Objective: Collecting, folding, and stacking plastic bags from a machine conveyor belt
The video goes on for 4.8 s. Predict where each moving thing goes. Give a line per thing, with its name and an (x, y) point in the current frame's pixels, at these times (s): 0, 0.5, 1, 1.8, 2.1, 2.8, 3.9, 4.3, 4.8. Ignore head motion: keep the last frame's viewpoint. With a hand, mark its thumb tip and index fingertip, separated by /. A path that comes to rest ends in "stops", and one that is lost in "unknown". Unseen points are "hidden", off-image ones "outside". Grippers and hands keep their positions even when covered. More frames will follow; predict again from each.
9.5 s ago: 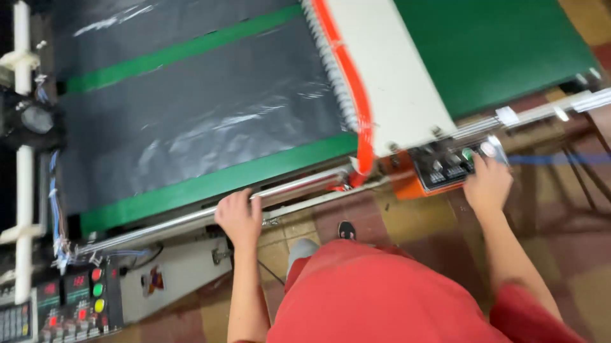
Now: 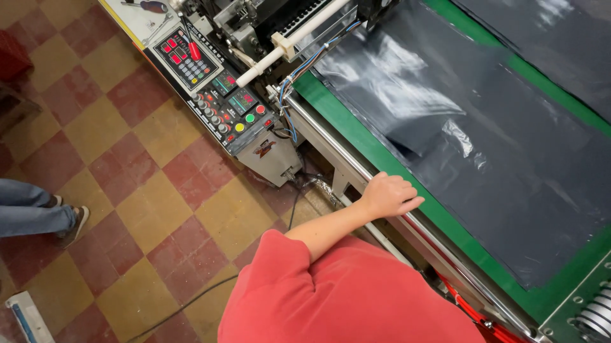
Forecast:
left hand: (421, 198)/(405, 200) (420, 197)/(404, 199) (417, 193)/(400, 198) (416, 181)/(395, 190) (416, 181)/(398, 192) (415, 182)/(400, 192) outside outside outside

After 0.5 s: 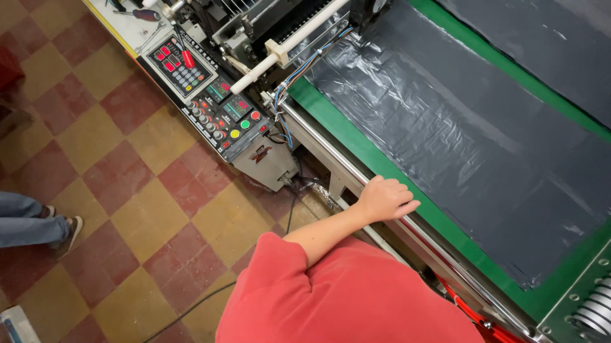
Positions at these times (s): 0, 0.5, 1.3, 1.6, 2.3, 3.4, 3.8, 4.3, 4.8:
left hand: (417, 201)/(401, 203) (414, 197)/(397, 202) (412, 185)/(392, 194) (412, 184)/(395, 196) (412, 186)/(397, 196) outside outside outside outside

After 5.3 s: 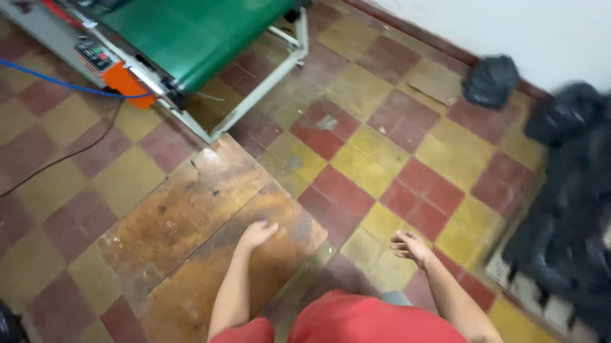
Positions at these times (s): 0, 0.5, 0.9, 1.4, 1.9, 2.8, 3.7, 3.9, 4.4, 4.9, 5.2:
stack of black plastic bags: outside outside (199, 2) (229, 16) outside (181, 13) (200, 1) (195, 6) (190, 21) (184, 26) (184, 26)
left hand: (280, 225)/(270, 231) (251, 92)/(260, 100) (228, 69)/(236, 72) (261, 41)/(251, 58) outside outside (159, 12)/(158, 13) outside/(191, 17) (160, 46)/(159, 58) outside outside
right hand: (395, 230)/(396, 232) (333, 31)/(329, 50) outside outside outside outside outside outside outside outside outside

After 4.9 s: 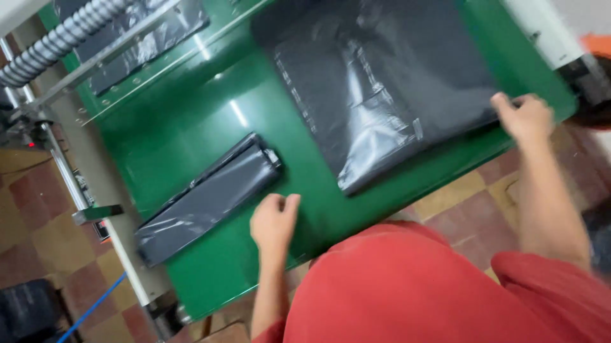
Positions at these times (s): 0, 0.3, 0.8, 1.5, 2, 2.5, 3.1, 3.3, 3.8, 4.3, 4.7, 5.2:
stack of black plastic bags: (382, 86) (397, 72) (427, 70) (409, 59) (413, 10) (388, 48) (425, 95) (431, 96) (435, 99) (442, 114) (442, 113) (428, 115)
left hand: (289, 197)/(282, 210) (356, 178)/(347, 190) (373, 110)/(356, 95) (334, 37)/(327, 31) outside (426, 78)/(407, 56) (283, 123)/(307, 108) (329, 151)/(309, 136) (341, 176)/(351, 169) (405, 172)/(408, 154) (343, 118)/(349, 131) (356, 120)/(324, 133)
right hand: (494, 96)/(517, 102) (490, 98)/(502, 99) (479, 66)/(469, 87) (458, 25)/(452, 20) outside outside (526, 74)/(500, 66) (513, 81)/(493, 73) (509, 104)/(502, 103) (479, 137)/(469, 129) (468, 81)/(459, 86) (465, 91)/(465, 65)

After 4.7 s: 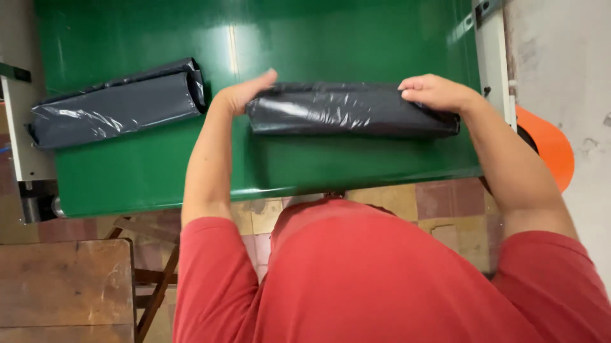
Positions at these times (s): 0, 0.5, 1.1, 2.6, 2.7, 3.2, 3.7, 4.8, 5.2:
stack of black plastic bags: (118, 105) (118, 105) (147, 114) (133, 191) (128, 210) (79, 339) outside outside outside
stack of black plastic bags: (351, 110) (347, 104) (82, 120) (80, 216) (75, 238) outside outside outside outside
left hand: (273, 77)/(283, 96) (289, 87)/(258, 87) (3, 118)/outside (116, 265)/(133, 255) (113, 287)/(121, 275) outside outside outside (159, 273)/(155, 261)
right hand: (404, 97)/(396, 99) (399, 106)/(413, 83) (175, 92)/(182, 84) (147, 234)/(163, 227) (136, 235)/(156, 231) (84, 280)/(86, 264) (6, 283)/(1, 268) (85, 301)/(63, 293) (248, 243)/(251, 226)

